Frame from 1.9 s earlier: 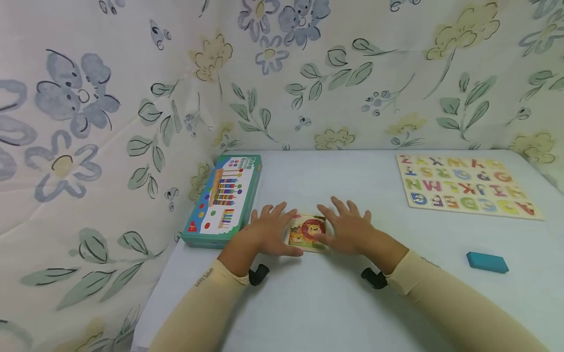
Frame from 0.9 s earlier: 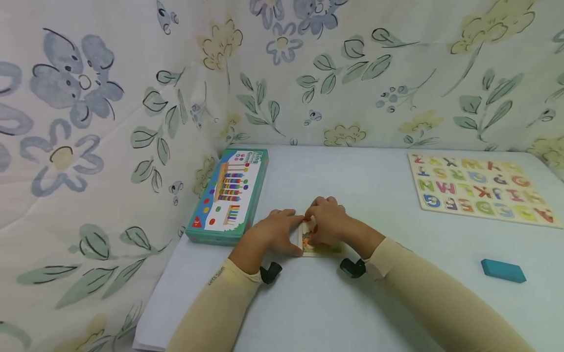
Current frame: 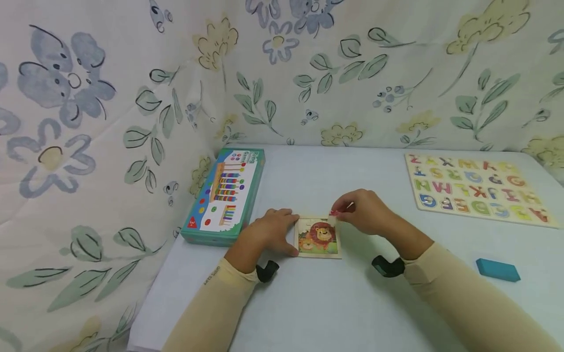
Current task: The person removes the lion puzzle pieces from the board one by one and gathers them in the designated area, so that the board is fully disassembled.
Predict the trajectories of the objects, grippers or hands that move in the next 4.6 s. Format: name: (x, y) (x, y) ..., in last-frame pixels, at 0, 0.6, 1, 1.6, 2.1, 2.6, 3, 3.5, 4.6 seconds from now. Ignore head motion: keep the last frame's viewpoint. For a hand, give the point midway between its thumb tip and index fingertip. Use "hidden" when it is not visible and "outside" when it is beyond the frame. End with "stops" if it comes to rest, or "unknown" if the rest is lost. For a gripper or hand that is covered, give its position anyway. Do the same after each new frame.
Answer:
white jigsaw piece with red mark: (335, 213) (354, 230) stops
jigsaw piece with lion mane top: (319, 224) (319, 224) (319, 224) (315, 223) (344, 217) (371, 230) (371, 231) hidden (372, 233)
jigsaw piece with dark corner: (330, 224) (330, 224) (330, 224) (330, 224) (330, 224) (330, 224) (330, 224) (326, 225) (376, 219)
right hand: (334, 218) (352, 227) (317, 226) (309, 226) (346, 217) (371, 232) (364, 227) (323, 234) (375, 221)

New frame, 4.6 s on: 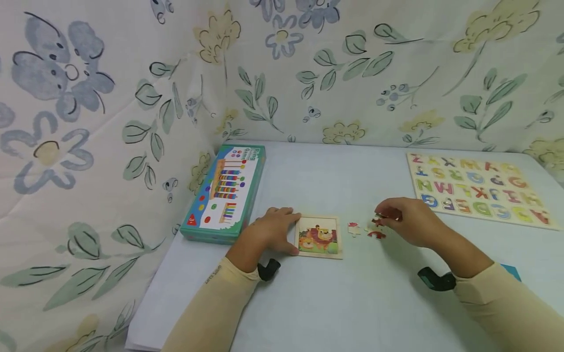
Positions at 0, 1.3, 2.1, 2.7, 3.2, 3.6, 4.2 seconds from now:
jigsaw piece with dark corner: (380, 219) hidden (392, 234) stops
jigsaw piece with cub ears and foliage: (306, 235) (306, 235) (304, 232) (338, 231) (353, 245) stops
right hand: (378, 221) (331, 232) (301, 236) (340, 233) (353, 249) (349, 245) (314, 237)

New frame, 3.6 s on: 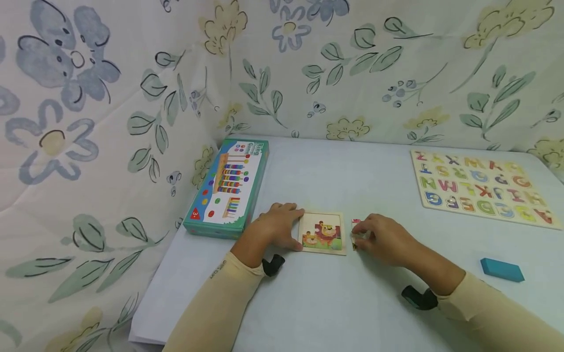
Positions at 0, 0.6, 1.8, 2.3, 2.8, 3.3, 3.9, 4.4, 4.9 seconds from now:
red-brown lion mane jigsaw piece: (322, 231) (319, 229) (329, 231) (377, 246) (379, 246) hidden hidden hidden (380, 248)
lion face jigsaw piece: (333, 232) (333, 232) (333, 232) (333, 232) (333, 232) (332, 230) (332, 228) (344, 228) (396, 246)
right hand: (354, 243) (319, 233) (327, 237) (375, 256) (372, 252) (332, 238) (331, 235) (344, 230) (399, 249)

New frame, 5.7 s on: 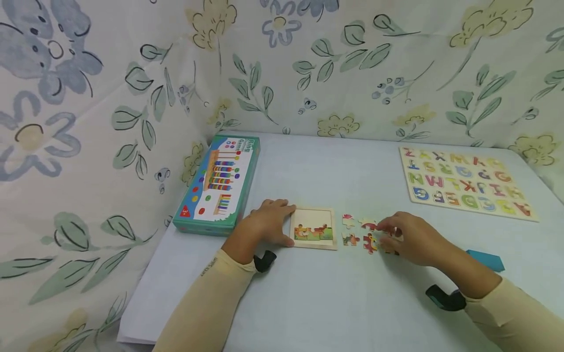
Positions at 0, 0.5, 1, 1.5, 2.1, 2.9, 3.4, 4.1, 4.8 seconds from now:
green and brown corner jigsaw piece: (326, 234) (325, 233) (330, 230) (382, 255) (394, 267) (390, 267) stops
green and orange edge jigsaw piece: (314, 235) (314, 235) (314, 235) (314, 235) (314, 235) (313, 232) (323, 233) (369, 265) (371, 267)
right hand: (377, 240) (325, 235) (330, 235) (380, 262) (386, 270) (311, 237) (326, 236) (373, 268) (324, 241)

